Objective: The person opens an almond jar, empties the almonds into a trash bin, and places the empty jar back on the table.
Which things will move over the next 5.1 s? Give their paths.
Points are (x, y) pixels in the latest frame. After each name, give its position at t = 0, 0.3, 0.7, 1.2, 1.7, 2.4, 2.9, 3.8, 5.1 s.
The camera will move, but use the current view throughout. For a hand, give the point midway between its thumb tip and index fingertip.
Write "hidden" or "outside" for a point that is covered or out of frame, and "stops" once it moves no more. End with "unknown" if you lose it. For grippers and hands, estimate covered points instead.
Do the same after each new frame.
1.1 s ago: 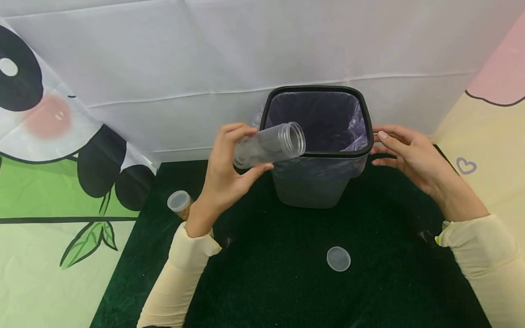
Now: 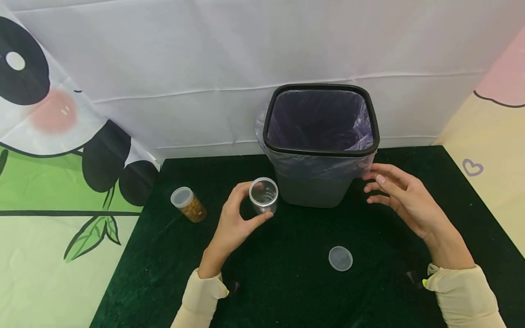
empty clear plastic jar: (264, 197) (271, 211) (274, 233) (272, 237) (275, 235) stops
clear jar of almonds: (189, 205) (189, 205) (189, 205) (189, 205) (189, 205) (189, 205) (189, 205) (192, 193) (299, 203)
translucent round jar lid: (181, 197) (181, 197) (181, 197) (181, 197) (181, 197) (181, 197) (181, 197) (187, 182) (317, 196)
left hand: (258, 200) (266, 215) (270, 235) (268, 241) (260, 236) (209, 221) (181, 212) (190, 190) (296, 202)
right hand: (365, 173) (358, 183) (349, 194) (342, 199) (336, 198) (338, 191) (340, 187) (347, 176) (334, 194)

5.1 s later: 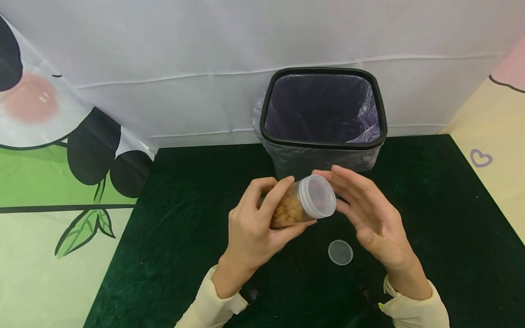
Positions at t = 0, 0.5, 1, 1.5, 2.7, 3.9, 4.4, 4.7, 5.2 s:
clear jar of almonds: (299, 203) (307, 203) (315, 199) (316, 195) (304, 213) (314, 207) (314, 208) (314, 207) (311, 210)
translucent round jar lid: (318, 196) (334, 197) (350, 190) (354, 184) (342, 210) (352, 204) (350, 198) (349, 196) (350, 203)
left hand: (296, 201) (307, 201) (299, 198) (294, 192) (284, 200) (301, 201) (308, 211) (307, 211) (298, 217)
right hand: (337, 196) (316, 196) (331, 187) (341, 178) (324, 206) (335, 196) (336, 190) (335, 189) (332, 197)

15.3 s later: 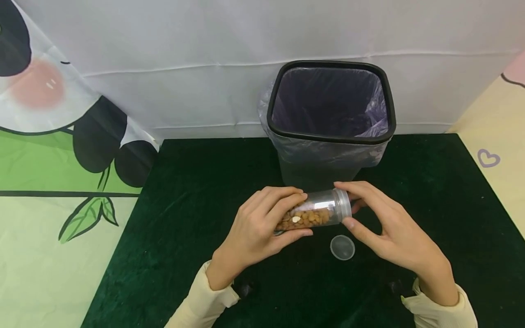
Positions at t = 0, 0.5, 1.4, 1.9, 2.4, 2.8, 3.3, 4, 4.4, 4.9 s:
translucent round jar lid: (344, 206) (341, 207) (338, 206) (338, 205) (334, 206) (331, 207) (331, 211) (339, 210) (346, 209) (360, 209)
left hand: (301, 215) (298, 215) (296, 214) (295, 213) (293, 212) (292, 212) (291, 212) (291, 213) (291, 213) (291, 209)
right hand: (332, 204) (330, 207) (330, 206) (329, 204) (326, 204) (323, 209) (325, 215) (330, 215) (335, 210) (352, 211)

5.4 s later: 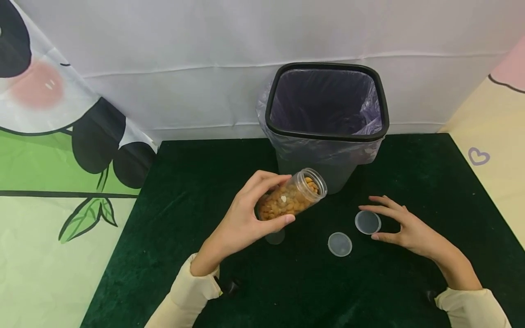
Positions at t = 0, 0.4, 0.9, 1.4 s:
clear jar of almonds: (291, 196) (286, 187) (275, 170) (268, 145)
translucent round jar lid: (367, 222) (371, 231) stops
left hand: (284, 198) (281, 191) (269, 173) (263, 150)
right hand: (358, 221) (363, 231) (362, 233) (369, 219)

